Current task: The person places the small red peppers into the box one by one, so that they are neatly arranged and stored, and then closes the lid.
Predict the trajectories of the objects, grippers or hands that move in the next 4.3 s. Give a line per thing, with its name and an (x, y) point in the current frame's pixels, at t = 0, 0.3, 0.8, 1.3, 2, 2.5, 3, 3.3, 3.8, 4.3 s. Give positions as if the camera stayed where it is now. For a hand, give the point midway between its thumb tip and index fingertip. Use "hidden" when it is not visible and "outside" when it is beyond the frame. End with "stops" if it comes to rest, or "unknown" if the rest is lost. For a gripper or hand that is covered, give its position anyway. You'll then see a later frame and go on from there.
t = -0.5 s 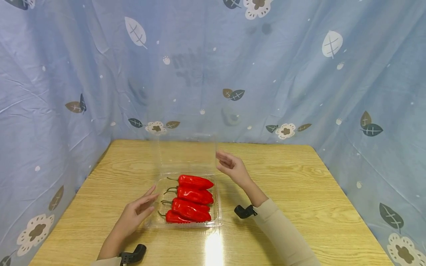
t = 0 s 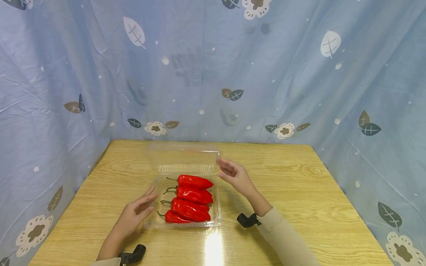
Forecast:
clear plastic clamshell box lid: (185, 158) (183, 165) (183, 186) (183, 196) stops
left hand: (155, 203) (155, 203) (155, 203) (148, 194) (158, 204) (159, 206) (158, 205) (156, 204) (152, 213) (149, 226)
right hand: (219, 168) (221, 172) (221, 184) (219, 199) (217, 203) (216, 203) (218, 203) (219, 201) (219, 205) (218, 223)

